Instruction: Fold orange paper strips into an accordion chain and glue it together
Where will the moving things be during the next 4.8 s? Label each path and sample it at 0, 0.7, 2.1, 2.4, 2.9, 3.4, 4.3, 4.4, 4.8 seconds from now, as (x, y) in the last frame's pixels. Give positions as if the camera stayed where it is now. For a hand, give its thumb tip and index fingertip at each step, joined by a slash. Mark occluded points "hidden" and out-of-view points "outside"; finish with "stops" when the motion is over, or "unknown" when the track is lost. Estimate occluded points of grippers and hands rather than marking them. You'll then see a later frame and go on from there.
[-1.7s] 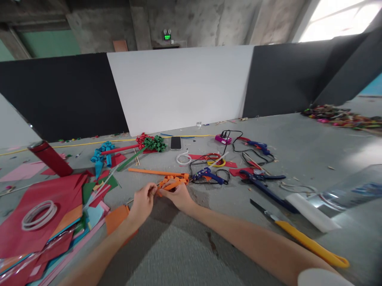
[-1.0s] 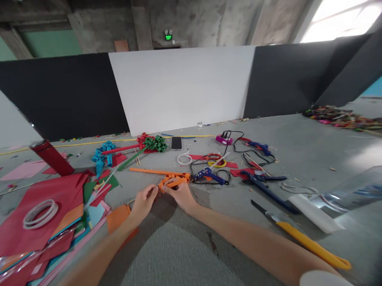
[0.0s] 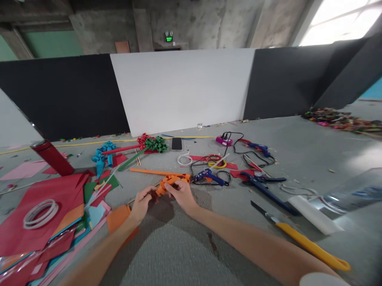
left hand: (155, 194)/(160, 196) (159, 189)/(157, 197) (158, 187)/(158, 194) (155, 185)/(156, 190) (155, 185)/(155, 190) (157, 187)/(157, 188) (157, 191)/(165, 185) (158, 192)/(165, 185) (163, 199)/(166, 185)
right hand: (165, 184)/(169, 192) (168, 182)/(163, 179) (166, 191)/(159, 187) (162, 193)/(159, 191) (162, 192)/(160, 194) (161, 193)/(160, 197) (162, 190)/(165, 197) stops

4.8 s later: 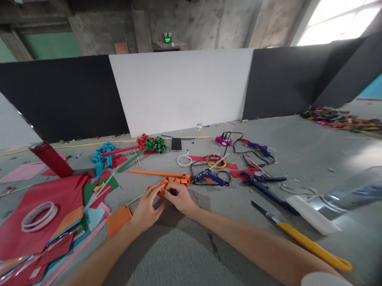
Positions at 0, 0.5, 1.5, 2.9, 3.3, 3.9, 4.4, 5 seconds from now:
right hand: (163, 192)/(167, 197) (162, 192)/(166, 197) (163, 190)/(168, 195) (162, 191)/(162, 190) (162, 190)/(161, 191) (166, 186)/(164, 189) (175, 178)/(172, 183) (215, 173)/(211, 168)

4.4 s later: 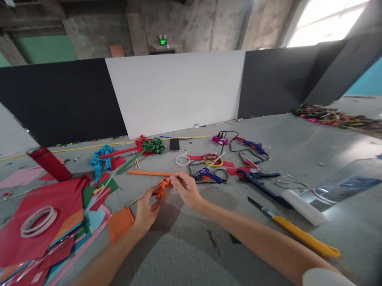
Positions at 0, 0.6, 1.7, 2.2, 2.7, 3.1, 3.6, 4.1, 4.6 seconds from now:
blue hot glue gun: (204, 172) (204, 172) (198, 168) (183, 180) (179, 182) stops
right hand: (173, 177)/(171, 183) (212, 171)/(208, 167) (195, 177)/(201, 175) (186, 187)/(185, 180) (182, 189)/(182, 184) stops

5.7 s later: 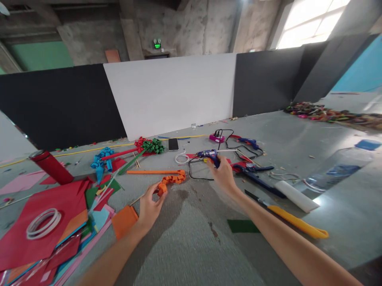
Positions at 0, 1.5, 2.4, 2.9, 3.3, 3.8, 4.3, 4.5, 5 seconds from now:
blue hot glue gun: (209, 156) (207, 168) hidden hidden (207, 158) (195, 166) (191, 169) (190, 170) (189, 172)
right hand: (208, 160)/(213, 157) (167, 192)/(165, 191) (192, 163)/(195, 164) unknown

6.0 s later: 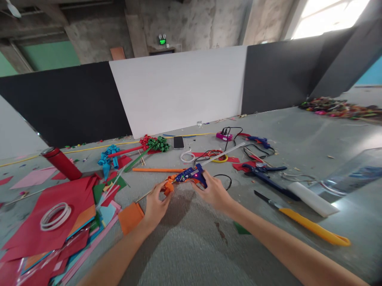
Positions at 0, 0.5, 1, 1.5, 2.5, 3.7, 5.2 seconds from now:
blue hot glue gun: (192, 174) (189, 176) (188, 176) (188, 176) (190, 175) (197, 168) (215, 167)
right hand: (192, 182)/(198, 180) (192, 184)/(192, 180) (192, 184)/(191, 181) (193, 184)/(191, 180) (195, 182)/(194, 179) (192, 177)/(200, 175) (176, 188)/(173, 185)

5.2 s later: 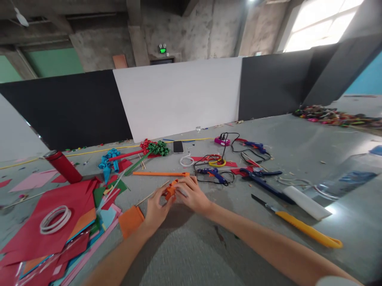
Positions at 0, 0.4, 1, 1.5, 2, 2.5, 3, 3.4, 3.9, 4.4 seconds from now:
left hand: (172, 197)/(170, 188) (173, 197)/(171, 189) (174, 198)/(173, 190) (174, 200)/(175, 192) (175, 201)/(176, 194) (175, 202)/(177, 195) (176, 202)/(177, 196) (176, 202)/(177, 195) (170, 198)/(177, 193) (171, 198)/(174, 196)
right hand: (176, 191)/(174, 188) (179, 194)/(174, 192) (180, 194)/(175, 193) (179, 195)/(175, 194) (180, 196)/(175, 195) (180, 198)/(176, 197) (180, 198)/(175, 196) (179, 197)/(174, 193) (179, 199)/(174, 196) (179, 199)/(175, 196)

